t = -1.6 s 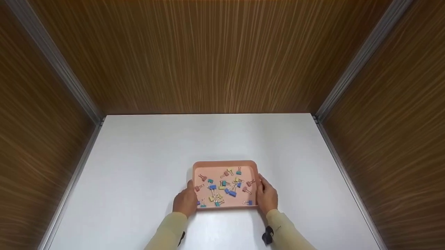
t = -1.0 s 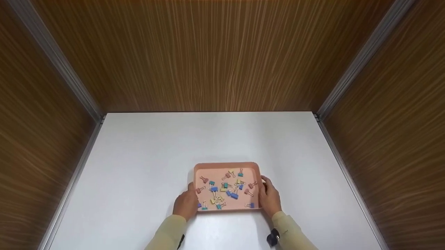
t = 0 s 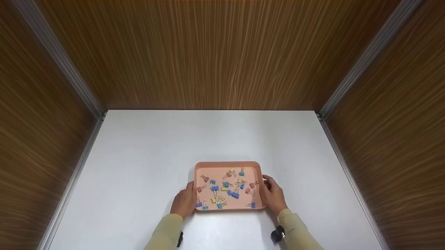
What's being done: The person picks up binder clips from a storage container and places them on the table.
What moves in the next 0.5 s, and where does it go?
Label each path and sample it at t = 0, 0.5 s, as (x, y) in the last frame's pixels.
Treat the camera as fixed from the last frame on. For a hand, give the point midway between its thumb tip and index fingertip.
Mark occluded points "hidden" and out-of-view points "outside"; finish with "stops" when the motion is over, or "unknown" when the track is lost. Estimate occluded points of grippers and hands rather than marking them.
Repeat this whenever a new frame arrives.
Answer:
right hand: (266, 177) (271, 161)

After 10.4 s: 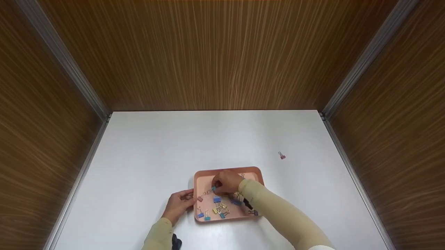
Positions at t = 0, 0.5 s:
teal binder clip: (213, 189) (228, 171)
right hand: (218, 188) (230, 171)

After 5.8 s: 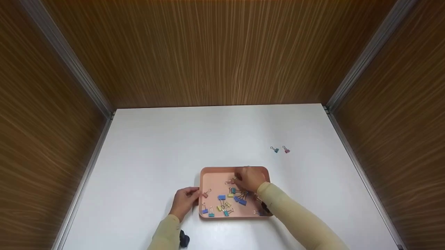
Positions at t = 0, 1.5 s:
yellow binder clip: (236, 178) (245, 161)
right hand: (239, 178) (247, 160)

